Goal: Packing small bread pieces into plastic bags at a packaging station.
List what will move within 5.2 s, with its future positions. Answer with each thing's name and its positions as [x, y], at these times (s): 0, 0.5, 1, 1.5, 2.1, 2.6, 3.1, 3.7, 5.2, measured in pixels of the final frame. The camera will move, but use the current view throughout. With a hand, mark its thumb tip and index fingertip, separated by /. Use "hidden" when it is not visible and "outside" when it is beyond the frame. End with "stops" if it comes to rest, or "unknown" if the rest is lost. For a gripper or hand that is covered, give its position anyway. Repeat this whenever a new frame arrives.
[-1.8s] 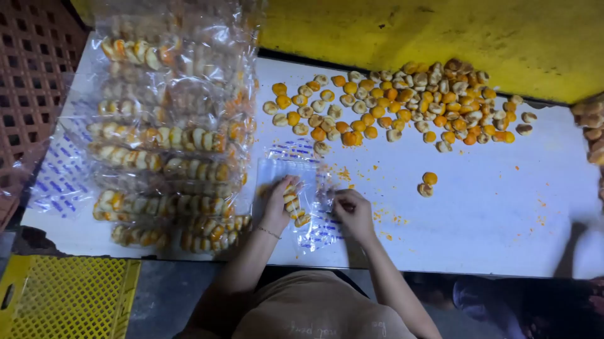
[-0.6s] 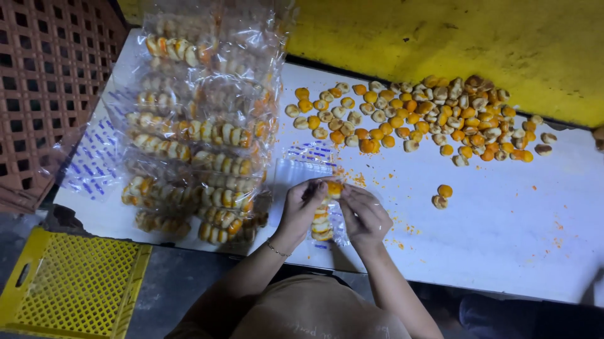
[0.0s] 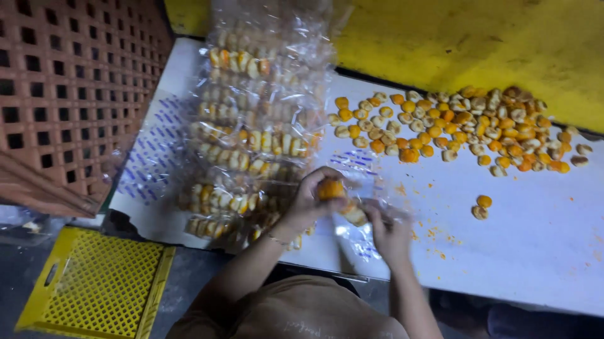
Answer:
clear plastic bag of bread pieces: [343, 202] [236, 76] [239, 82] stops
clear plastic bag of bread pieces: hidden hidden [345, 210] [373, 233] [376, 253] [362, 246] [359, 241] [378, 239] [298, 248]
handful of orange-topped bread pieces: hidden hidden hidden hidden hidden [411, 166] [423, 159] [391, 182] [300, 249]
left hand: [355, 207]/[350, 179] [220, 64]/[230, 57] [367, 239]/[361, 226] [374, 205]/[371, 205] [356, 238]/[367, 231] [341, 237]/[356, 234] [345, 228]/[360, 231] [373, 220]/[374, 206] [287, 224]/[295, 230]
right hand: [366, 206]/[361, 207] [373, 206]/[367, 200] [401, 222]/[398, 208] [383, 215]/[382, 224] [438, 152]/[439, 147] [407, 173]/[416, 164] [412, 161]/[429, 151] [382, 201]/[394, 173] [358, 203]/[357, 193]

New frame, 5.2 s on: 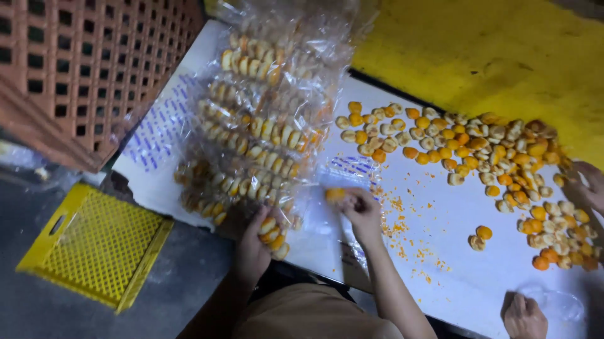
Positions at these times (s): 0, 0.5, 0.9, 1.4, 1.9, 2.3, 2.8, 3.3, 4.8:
clear plastic bag of bread pieces: [272, 235] [283, 211] [310, 215] [374, 242] [308, 182] [238, 86] stops
clear plastic bag of bread pieces: hidden hidden hidden hidden hidden hidden [341, 207] [355, 224] [331, 232]
handful of orange-topped bread pieces: [272, 235] [284, 209] [312, 217] [382, 255] [313, 187] hidden hidden hidden hidden
left hand: [264, 209]/[270, 216] [284, 171]/[296, 180] [309, 181]/[318, 184] [392, 213]/[394, 208] [321, 170]/[322, 197] [234, 54]/[185, 5] [342, 229]/[338, 231] [352, 223]/[350, 212] [313, 223]/[334, 226]
right hand: [341, 203]/[342, 193] [363, 165]/[359, 158] [414, 182]/[416, 186] [401, 232]/[394, 230] [380, 238]/[386, 196] [371, 219]/[370, 204] [346, 234]/[349, 201] [359, 216]/[357, 207] [391, 152]/[400, 132]

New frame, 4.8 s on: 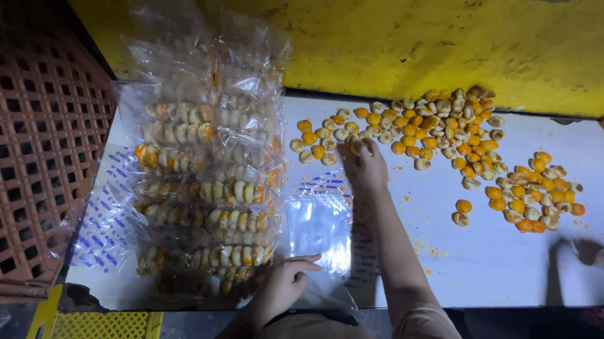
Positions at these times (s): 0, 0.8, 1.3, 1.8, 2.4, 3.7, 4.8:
clear plastic bag of bread pieces: [321, 278] [354, 266] [371, 260] [293, 249] [321, 254] [360, 249] [175, 174]
handful of orange-topped bread pieces: [356, 147] [345, 187] [323, 218] [297, 255] [318, 264] [370, 266] hidden
left hand: [300, 274]/[322, 270] [341, 245]/[346, 235] [405, 259]/[420, 242] [284, 225]/[291, 225] [330, 245]/[329, 230] [366, 221]/[367, 224] [243, 220]/[210, 200]
right hand: [355, 164]/[357, 143] [342, 209]/[342, 177] [378, 244]/[371, 239] [343, 152]/[356, 148] [343, 240]/[331, 237] [379, 240]/[377, 241] [375, 253]/[371, 230]

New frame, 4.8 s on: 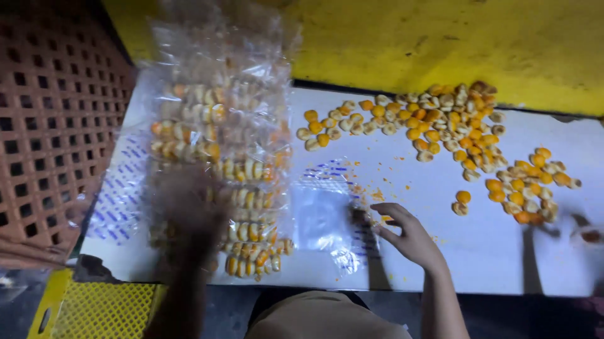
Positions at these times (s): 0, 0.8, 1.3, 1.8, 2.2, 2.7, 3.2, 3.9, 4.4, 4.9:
clear plastic bag of bread pieces: hidden [365, 233] [334, 252] [316, 256] [310, 251] [320, 251] [322, 248] [345, 243] [367, 220] [350, 209]
handful of orange-topped bread pieces: hidden hidden hidden hidden [323, 133] [324, 111] [319, 118] [342, 203] [346, 206] [349, 209]
left hand: [249, 191]/[220, 170] [366, 238]/[368, 241] [302, 262]/[319, 250] [278, 257]/[301, 248] [274, 253]/[299, 245] [282, 253]/[305, 243] [289, 253]/[311, 243] [333, 226]/[332, 214] [367, 205]/[358, 181] [341, 183]/[351, 187]
right hand: [373, 228]/[371, 207] [362, 202]/[361, 202] [336, 134]/[329, 125] [326, 140]/[323, 129] [317, 137]/[318, 128] [320, 117]/[324, 108] [311, 131]/[322, 116] [346, 218]/[344, 189] [381, 235]/[372, 210] [421, 157]/[428, 155]

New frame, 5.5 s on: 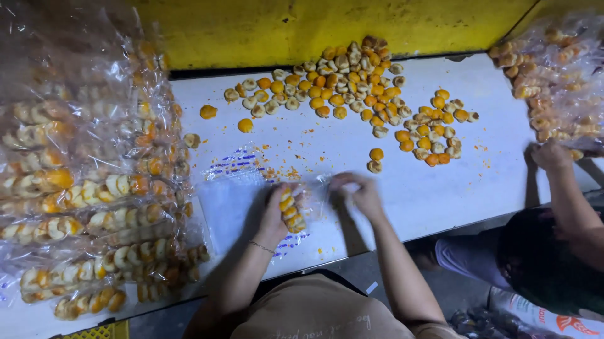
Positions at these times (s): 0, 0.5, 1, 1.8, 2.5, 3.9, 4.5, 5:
clear plastic bag of bread pieces: [293, 212] [258, 210] [236, 216] [174, 234] [15, 241] hidden [34, 223] [34, 223]
clear plastic bag of bread pieces: hidden hidden hidden hidden hidden [291, 229] [271, 250] [265, 253]
handful of orange-topped bread pieces: [293, 212] [259, 209] [238, 216] [180, 232] hidden hidden hidden hidden
left hand: [285, 182]/[293, 188] [244, 182]/[256, 184] [220, 184]/[234, 184] [158, 201]/[162, 204] outside [278, 231]/[273, 244] [244, 258]/[258, 257] [235, 255]/[248, 254]
right hand: [334, 187]/[334, 183] [319, 187]/[319, 184] [301, 179]/[302, 169] [243, 223]/[266, 187] [178, 240]/[176, 233] [314, 230]/[331, 233] [336, 110]/[343, 109] [298, 103]/[304, 96]

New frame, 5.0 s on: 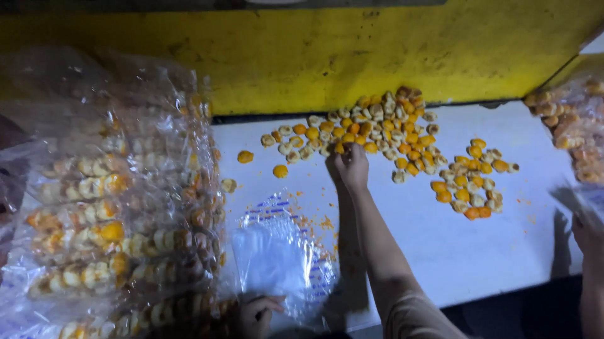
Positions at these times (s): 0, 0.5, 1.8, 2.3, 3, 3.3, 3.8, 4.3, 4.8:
clear plastic bag of bread pieces: [300, 311] [287, 309] [304, 313] [310, 297] [322, 303] [297, 296] [309, 289] [298, 278] [300, 284]
handful of orange-topped bread pieces: [342, 149] [321, 152] [320, 141] [315, 237] [303, 277] [297, 296] [309, 290] [298, 280] [301, 288]
left hand: [269, 310]/[282, 310] [254, 309]/[270, 312] [275, 314]/[290, 314] [310, 267]/[311, 253] [334, 288]/[347, 276] [285, 270]/[288, 292] [303, 257]/[309, 261] [283, 245]/[292, 252] [287, 250]/[295, 252]
right hand: [338, 154]/[345, 148] [315, 159]/[323, 147] [316, 148]/[322, 132] [317, 244]/[314, 218] [336, 286]/[332, 279] [318, 299]/[316, 285] [321, 279]/[321, 268] [373, 194]/[377, 184] [349, 247]/[355, 237]

